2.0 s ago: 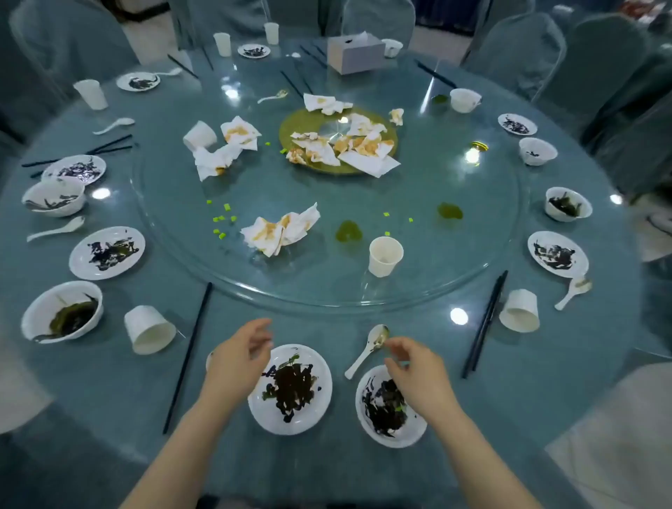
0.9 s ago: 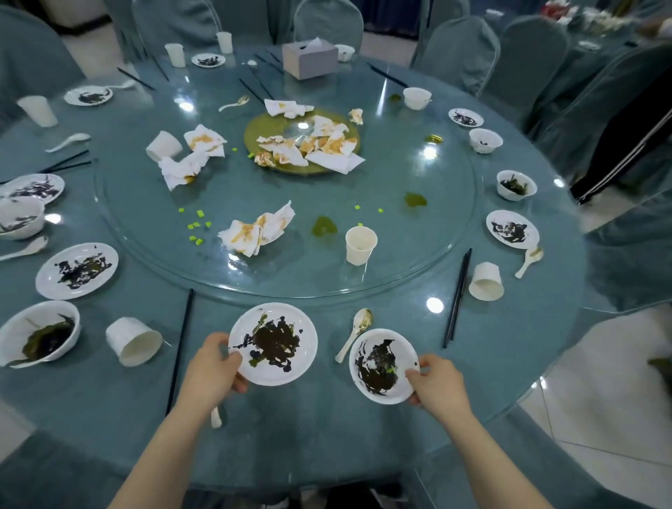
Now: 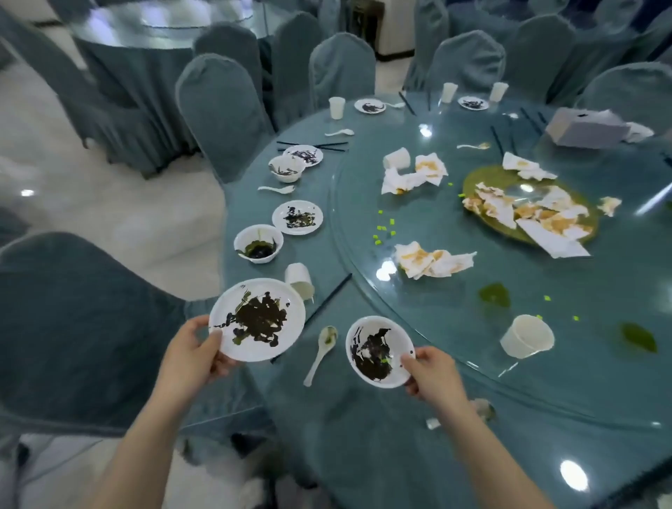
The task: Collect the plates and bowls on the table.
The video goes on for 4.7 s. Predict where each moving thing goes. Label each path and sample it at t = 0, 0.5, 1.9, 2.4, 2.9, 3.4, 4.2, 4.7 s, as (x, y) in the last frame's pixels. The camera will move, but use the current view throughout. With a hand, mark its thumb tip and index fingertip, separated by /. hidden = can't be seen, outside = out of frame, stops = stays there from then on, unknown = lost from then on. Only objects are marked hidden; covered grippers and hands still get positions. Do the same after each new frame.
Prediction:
white plate with dark sauce and green bits: (257, 319) (145, 281) (213, 215) (282, 210) (297, 208) (190, 181) outside outside
white bowl with dark sauce and green bits: (380, 352) (287, 308) (280, 233) (342, 233) (345, 236) (262, 217) outside outside
white plate with dark sauce: (297, 217) (297, 217) (297, 217) (297, 217) (256, 209) (203, 200) hidden hidden
left hand: (217, 329)/(221, 317) (118, 295)/(125, 284) (186, 227)/(191, 218) (259, 219)/(262, 217) (279, 222)/(277, 221) (174, 199)/(170, 194) outside outside
right hand: (404, 360)/(403, 363) (314, 315)/(313, 318) (301, 239)/(296, 236) (360, 242)/(358, 238) (363, 247)/(361, 243) (282, 227)/(282, 224) outside outside

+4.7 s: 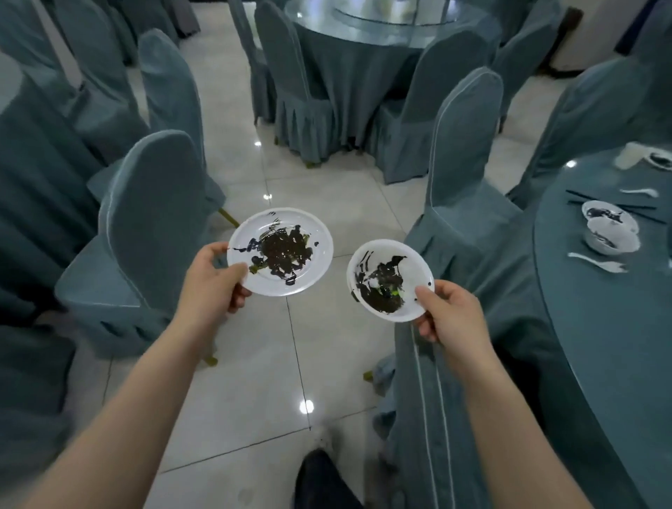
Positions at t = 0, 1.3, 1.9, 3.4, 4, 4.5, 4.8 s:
white plate with dark sauce and green bits: (280, 251) (497, 125) (573, 112) (608, 217) (618, 229) (616, 155) (575, 107)
white bowl with dark sauce and green bits: (390, 279) (547, 207) (597, 209) (655, 262) (652, 263) (657, 202) (622, 150)
left hand: (239, 268)/(235, 247) (476, 119)/(482, 110) (554, 103)/(560, 100) (599, 204)/(603, 202) (599, 214)/(605, 214) (587, 148)/(598, 141) (548, 106)/(557, 99)
right hand: (417, 289)/(413, 286) (554, 219)/(546, 220) (600, 219)/(590, 218) (661, 268)/(670, 277) (656, 275)/(656, 273) (654, 213)/(654, 207) (623, 162)/(620, 157)

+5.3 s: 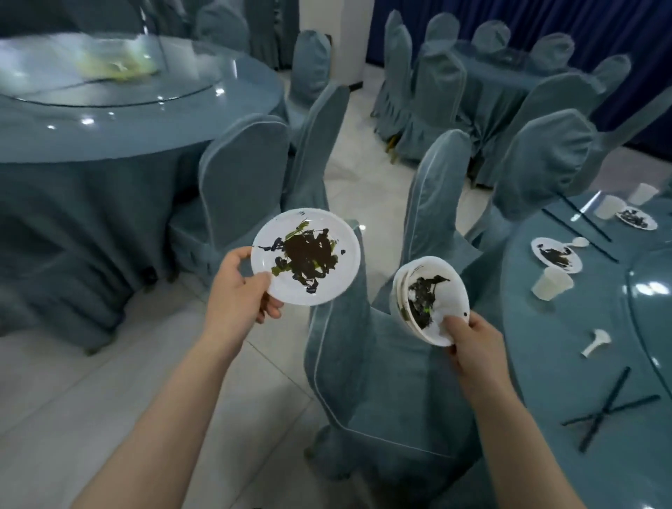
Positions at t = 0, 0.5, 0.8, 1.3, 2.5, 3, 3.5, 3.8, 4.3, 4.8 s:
white plate with dark sauce and green bits: (306, 256) (191, 209) (205, 158) (289, 122) (509, 129) (528, 145) (561, 197) (552, 232) (556, 258) (557, 249)
white bowl with dark sauce and green bits: (435, 300) (309, 226) (309, 192) (356, 168) (519, 167) (520, 191) (569, 230) (586, 252) (589, 267) (590, 262)
left hand: (263, 280)/(265, 256) (150, 229)/(152, 209) (172, 165)/(173, 146) (266, 124)/(268, 110) (494, 124)/(505, 117) (515, 139)/(526, 135) (547, 187)/(557, 186) (542, 222)/(551, 221) (541, 247)/(547, 244) (550, 237)/(565, 240)
right hand: (444, 324)/(438, 325) (321, 234)/(314, 240) (318, 194)/(313, 199) (360, 174)/(354, 181) (517, 172)/(507, 174) (514, 194)/(506, 195) (563, 233)/(554, 234) (580, 254)/(573, 256) (586, 271)/(580, 271) (586, 265)/(579, 265)

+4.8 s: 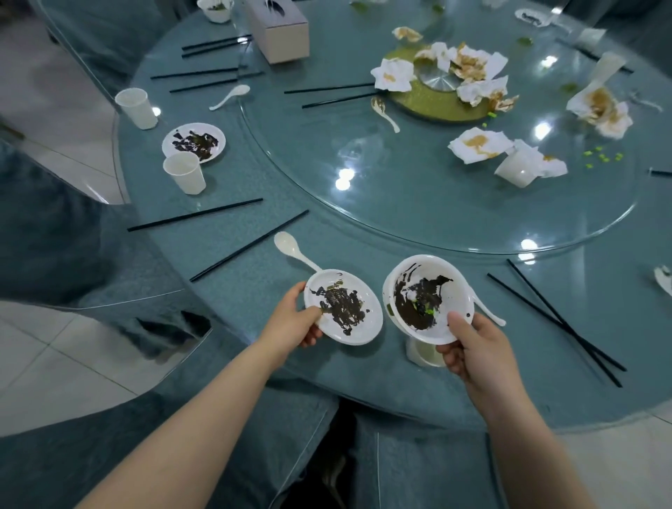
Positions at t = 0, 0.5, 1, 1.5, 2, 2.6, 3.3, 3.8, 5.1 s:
white plate with dark sauce and green bits: (343, 306) (319, 300) (202, 294) outside outside outside outside (58, 83) (183, 123)
white bowl with dark sauce and green bits: (428, 298) (430, 277) (354, 270) (60, 404) outside outside outside (131, 140) (223, 150)
left hand: (316, 311)/(315, 284) (281, 305)/(292, 274) (151, 327)/(155, 282) outside unknown
right hand: (449, 313)/(438, 317) (453, 292)/(441, 298) (375, 285)/(366, 293) (98, 412)/(78, 429) outside outside outside (134, 157)/(119, 160) (226, 159)/(218, 161)

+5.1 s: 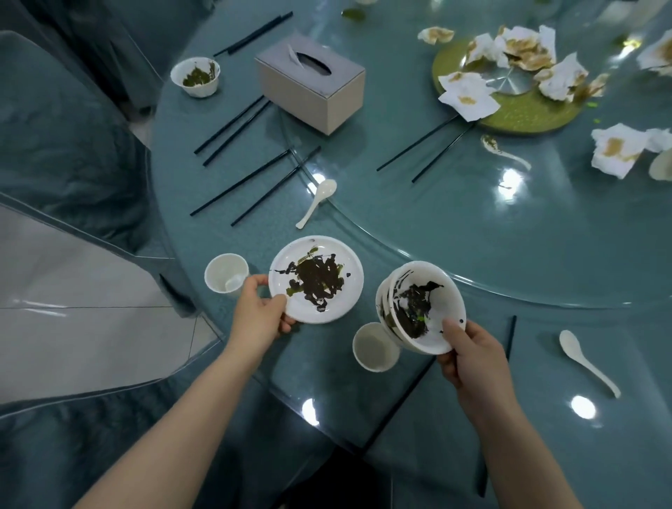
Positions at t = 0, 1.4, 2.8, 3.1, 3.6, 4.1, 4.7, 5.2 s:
white plate with dark sauce and green bits: (316, 278) outside outside outside outside outside outside outside
white bowl with dark sauce and green bits: (425, 306) outside outside outside outside outside outside (166, 39)
left hand: (278, 300)/(277, 284) outside outside outside outside outside outside outside
right hand: (444, 320)/(433, 327) outside outside outside outside outside outside (150, 43)/(154, 47)

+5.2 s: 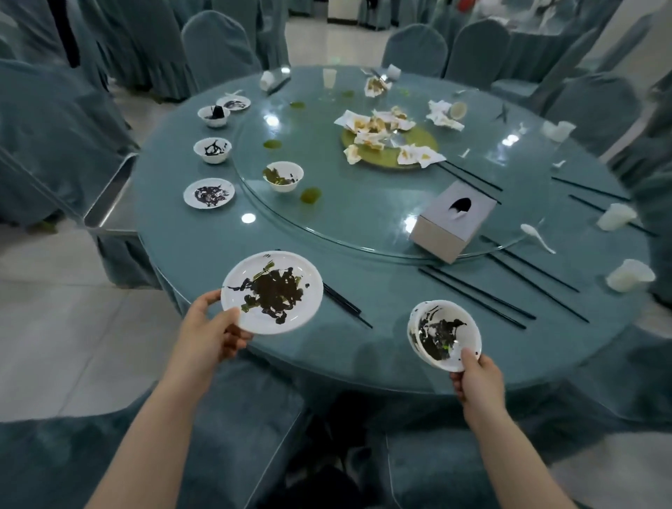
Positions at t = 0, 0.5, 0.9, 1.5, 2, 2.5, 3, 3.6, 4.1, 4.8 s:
white plate with dark sauce and green bits: (272, 292) (297, 273) (269, 291) outside outside outside outside (14, 120) (172, 146) (211, 192)
white bowl with dark sauce and green bits: (446, 335) (442, 328) (418, 315) (163, 424) outside outside outside (119, 179) (237, 170) (280, 172)
left hand: (235, 312)/(232, 294) (266, 287)/(263, 273) (237, 312)/(232, 295) outside unknown
right hand: (464, 351)/(454, 355) (457, 338)/(477, 338) (427, 332)/(424, 326) (183, 447)/(176, 451) outside outside outside (116, 190)/(110, 197) (234, 179)/(229, 181) (275, 179)/(279, 180)

